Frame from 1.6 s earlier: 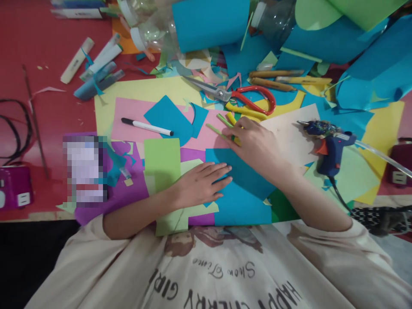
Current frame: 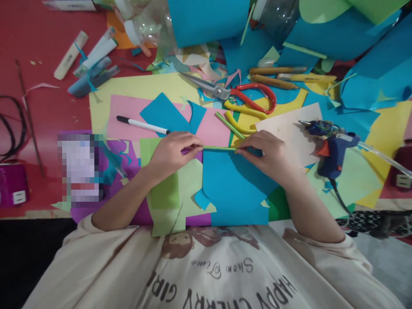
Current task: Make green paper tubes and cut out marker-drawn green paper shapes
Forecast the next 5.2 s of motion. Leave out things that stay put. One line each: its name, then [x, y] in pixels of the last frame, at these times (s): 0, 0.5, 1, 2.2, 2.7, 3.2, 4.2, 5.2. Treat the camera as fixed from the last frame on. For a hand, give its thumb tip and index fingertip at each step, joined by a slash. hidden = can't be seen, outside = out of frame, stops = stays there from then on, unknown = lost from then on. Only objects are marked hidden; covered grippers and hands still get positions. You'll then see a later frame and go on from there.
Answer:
green paper tube: [219, 149] [219, 150] [218, 150] [219, 150] [219, 150] [218, 150] [218, 148] [223, 130]
blue rounded paper cutout: [219, 175] [219, 175] [219, 175] [219, 175] [219, 175] [219, 175] [217, 174] [210, 153]
blue rounded paper cutout: [165, 114] [165, 114] [165, 114] [165, 114] [165, 114] [165, 114] [165, 114] [169, 123]
left hand: [202, 148]/[202, 149] [202, 148]/[201, 149] [203, 149]/[200, 152] [199, 150]/[197, 157] [198, 150]/[197, 158] [200, 149]/[197, 156] [200, 147]/[198, 149] [164, 113]/[163, 106]
right hand: [238, 150]/[235, 151] [238, 149]/[235, 153] [238, 150]/[235, 154] [238, 150]/[237, 156] [239, 151]/[236, 156] [239, 151]/[237, 158] [241, 149]/[237, 153] [244, 141]/[242, 147]

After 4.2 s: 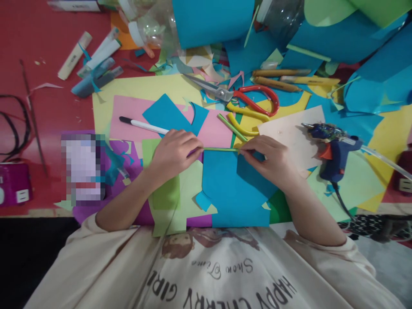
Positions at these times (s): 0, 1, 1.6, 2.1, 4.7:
blue hot glue gun: [337, 146] [337, 146] [337, 146] [337, 146] [380, 156]
green paper tube: [220, 149] [226, 132] [201, 121] hidden [192, 122]
blue rounded paper cutout: [219, 176] [212, 155] [194, 148] hidden [190, 145]
blue rounded paper cutout: [167, 115] [171, 125] [139, 93] [194, 149] [225, 172]
left hand: [202, 149]/[200, 150] [166, 114]/[165, 107] [109, 99]/[87, 79] [184, 138]/[180, 118] [221, 187]/[233, 175]
right hand: [243, 151]/[239, 156] [246, 143]/[244, 149] [224, 129]/[220, 133] [234, 152]/[229, 149] [320, 164]/[336, 163]

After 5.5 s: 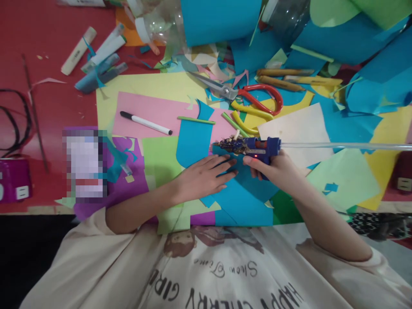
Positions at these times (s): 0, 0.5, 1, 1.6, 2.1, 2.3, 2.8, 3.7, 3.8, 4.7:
blue hot glue gun: [256, 151] [254, 152] [258, 152] [264, 152] [270, 154] [274, 154] [278, 154] [287, 155] [287, 155] [295, 157]
right hand: [240, 158]/[254, 173] [240, 158]/[255, 174] [241, 159]/[257, 175] [247, 160]/[263, 174] [252, 160]/[268, 177] [254, 161]/[272, 179] [258, 162]/[275, 178] [264, 161]/[280, 179] [264, 161]/[280, 179] [272, 162]/[285, 180]

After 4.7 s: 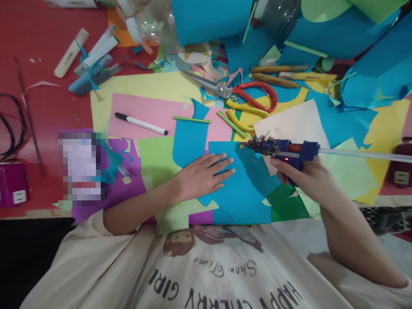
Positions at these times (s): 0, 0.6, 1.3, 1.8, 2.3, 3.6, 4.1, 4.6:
blue hot glue gun: [290, 154] [292, 154] [339, 142] [337, 134] [344, 136] stops
green paper tube: [231, 124] [231, 124] [231, 124] [231, 124] [231, 123] [221, 144] stops
left hand: [222, 184]/[233, 172] [222, 184]/[234, 172] [222, 184]/[234, 171] [222, 184]/[234, 171] [223, 188]/[232, 175] [206, 145]/[206, 144] [207, 146]/[206, 148] [207, 148]/[204, 149]
right hand: [267, 159]/[282, 177] [269, 159]/[277, 174] [320, 152]/[324, 150] [339, 136]/[352, 147] [244, 132]/[244, 140] [237, 143]/[237, 144] [247, 141]/[241, 144] [245, 142]/[239, 148]

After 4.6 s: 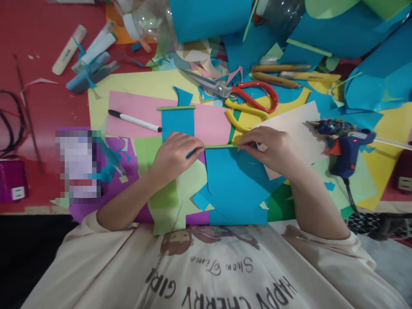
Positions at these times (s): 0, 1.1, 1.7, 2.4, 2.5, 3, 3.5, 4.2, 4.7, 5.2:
left hand: [204, 148]/[202, 150] [201, 150]/[201, 154] [203, 151]/[204, 150] [206, 152]/[203, 153] [206, 153]/[203, 154] [206, 151]/[202, 154] [206, 152]/[202, 155] [204, 150]/[203, 152] [204, 151]/[206, 154] [210, 158]/[207, 155]
right hand: [243, 144]/[237, 149] [241, 145]/[237, 152] [236, 147]/[233, 148] [228, 151]/[224, 153] [229, 151]/[224, 153] [229, 149]/[226, 155] [229, 149]/[227, 154] [234, 149]/[230, 152] [234, 146]/[227, 145] [232, 146]/[230, 151]

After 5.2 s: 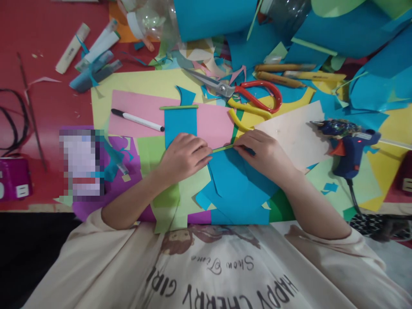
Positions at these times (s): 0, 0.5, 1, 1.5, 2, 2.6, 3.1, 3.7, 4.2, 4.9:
green paper tube: [222, 149] [221, 149] [219, 149] [217, 151] [217, 153] [216, 149] [217, 148] [218, 147] [215, 149] [214, 154]
blue rounded paper cutout: [227, 173] [226, 173] [225, 173] [215, 176] [215, 179] [218, 175] [218, 175] [218, 174] [217, 176] [217, 181]
left hand: [212, 158]/[209, 154] [219, 162]/[214, 158] [213, 161]/[216, 149] [212, 154]/[213, 151] [213, 156]/[213, 154] [209, 155]/[209, 149] [207, 149]/[206, 149] [205, 146]/[205, 148] [205, 152]/[203, 150] [205, 155]/[203, 152]
right hand: [234, 146]/[233, 151] [235, 145]/[234, 152] [234, 148]/[230, 149] [226, 154]/[226, 145] [221, 156]/[218, 156] [226, 149]/[225, 149] [229, 148]/[225, 150] [229, 147]/[226, 150] [230, 150]/[225, 152] [230, 155]/[225, 158]

